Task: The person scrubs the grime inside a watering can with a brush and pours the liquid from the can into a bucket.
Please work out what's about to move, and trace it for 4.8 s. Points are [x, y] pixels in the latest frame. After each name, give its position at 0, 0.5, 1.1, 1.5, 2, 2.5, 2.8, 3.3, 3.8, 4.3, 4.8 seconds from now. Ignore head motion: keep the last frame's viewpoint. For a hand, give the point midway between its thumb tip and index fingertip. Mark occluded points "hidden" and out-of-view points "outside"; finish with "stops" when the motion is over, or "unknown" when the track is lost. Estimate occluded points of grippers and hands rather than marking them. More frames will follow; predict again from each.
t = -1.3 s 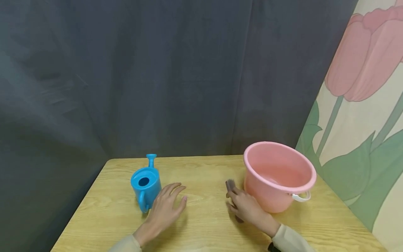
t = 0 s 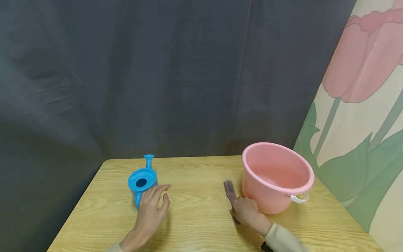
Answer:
blue watering can: [143, 185] [143, 185] [143, 185] [143, 185] [143, 185] [145, 187] [146, 186] [146, 186] [146, 186] [146, 187] [153, 186]
brown scrub brush with white bristles: [232, 200] [232, 200] [232, 200] [232, 199] [232, 200] [232, 200] [233, 201] [232, 198] [231, 194] [229, 191] [226, 191]
left hand: [173, 191] [166, 192] [157, 192] [153, 193] [146, 192] [143, 193] [146, 194] [146, 194] stops
right hand: [237, 209] [238, 210] [239, 211] [239, 212] [239, 213] [240, 213] [242, 215] [240, 207] [240, 203] [238, 197] [234, 196]

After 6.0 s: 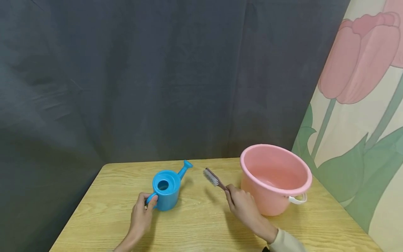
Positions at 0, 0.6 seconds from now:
blue watering can: [166, 189] [176, 186]
left hand: [159, 196] [171, 194]

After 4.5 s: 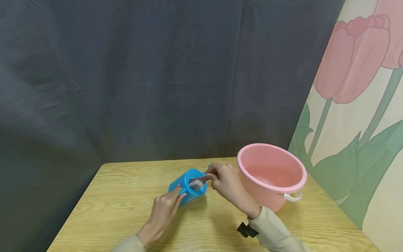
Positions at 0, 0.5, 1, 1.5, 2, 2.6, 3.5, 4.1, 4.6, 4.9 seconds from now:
brown scrub brush with white bristles: [205, 178] [203, 180] [201, 181] [200, 180] [198, 179] [196, 177] [193, 183] stops
right hand: [211, 176] [207, 177] [207, 178] [208, 176] [205, 175] [202, 173] [196, 184] [196, 182] [200, 177] [200, 177]

